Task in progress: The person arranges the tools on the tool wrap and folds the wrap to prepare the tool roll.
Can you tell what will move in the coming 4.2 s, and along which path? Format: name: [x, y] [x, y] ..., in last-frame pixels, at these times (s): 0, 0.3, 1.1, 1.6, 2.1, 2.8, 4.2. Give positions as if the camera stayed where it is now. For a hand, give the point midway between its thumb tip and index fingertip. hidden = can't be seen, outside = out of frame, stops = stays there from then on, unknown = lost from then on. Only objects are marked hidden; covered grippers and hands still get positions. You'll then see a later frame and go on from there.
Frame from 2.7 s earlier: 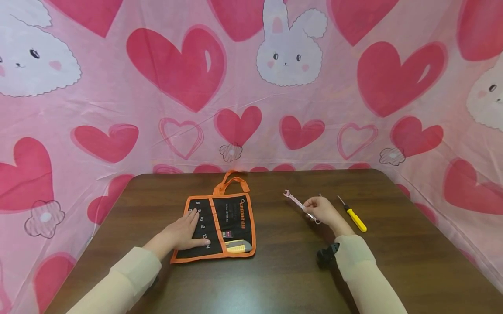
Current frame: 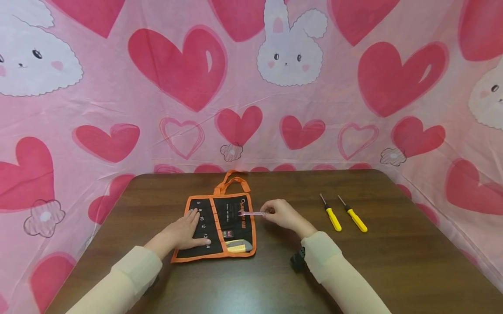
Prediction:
silver wrench: [258, 214] [249, 218] [239, 221] [235, 223] [229, 224] stops
right hand: [261, 217] [253, 220] [243, 225] [240, 226] [233, 226] [230, 224] [238, 227]

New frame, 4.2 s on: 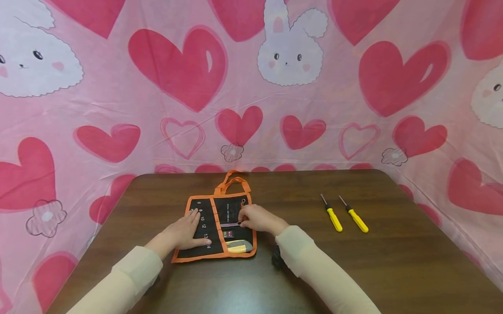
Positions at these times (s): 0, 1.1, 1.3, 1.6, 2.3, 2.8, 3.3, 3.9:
right hand: [238, 228] [228, 227] [228, 226] [231, 219] [245, 201] [258, 190] [279, 182] [304, 182]

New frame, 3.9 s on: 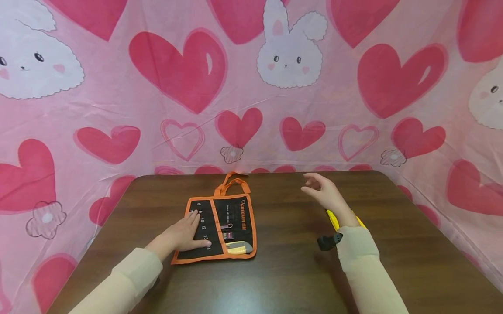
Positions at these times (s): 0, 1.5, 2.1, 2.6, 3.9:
yellow-handled screwdriver: [332, 216] [332, 216] [331, 215] [331, 214] [327, 206]
right hand: [304, 183] [331, 206] [333, 215] [332, 217] [329, 209]

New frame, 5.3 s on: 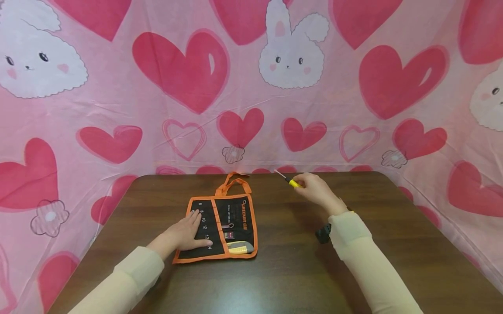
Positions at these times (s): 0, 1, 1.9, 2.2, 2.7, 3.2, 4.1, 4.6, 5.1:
yellow-handled screwdriver: [292, 182] [267, 184] [248, 199] [244, 204] [243, 210] [240, 213] [234, 215] [229, 216] [227, 218]
right hand: [295, 186] [269, 187] [250, 200] [248, 204] [245, 210] [242, 212] [239, 214] [237, 218] [234, 219]

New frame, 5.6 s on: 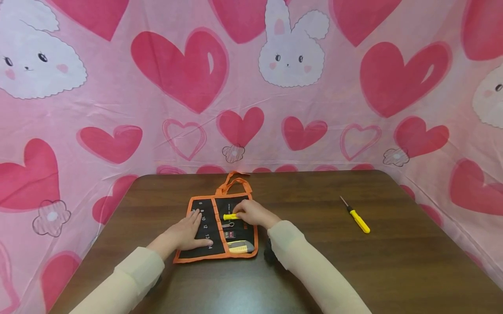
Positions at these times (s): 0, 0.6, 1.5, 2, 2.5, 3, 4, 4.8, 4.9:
right hand: [233, 217] [232, 216] [237, 217] [234, 216] [238, 208] [249, 195] [292, 173] [326, 174] [330, 176]

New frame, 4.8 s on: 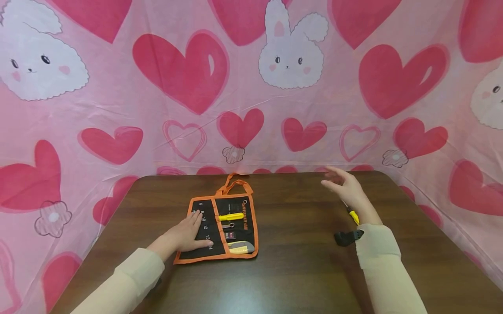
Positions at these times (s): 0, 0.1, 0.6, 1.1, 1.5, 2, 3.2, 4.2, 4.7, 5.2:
yellow-handled screwdriver: [354, 215] [354, 215] [354, 215] [354, 215] [354, 215] [355, 215] [354, 214] [340, 196] [330, 186] [320, 174]
right hand: [325, 175] [330, 176] [347, 186] [355, 197] [358, 206] [358, 215] [359, 220] [346, 201] [335, 190] [325, 178]

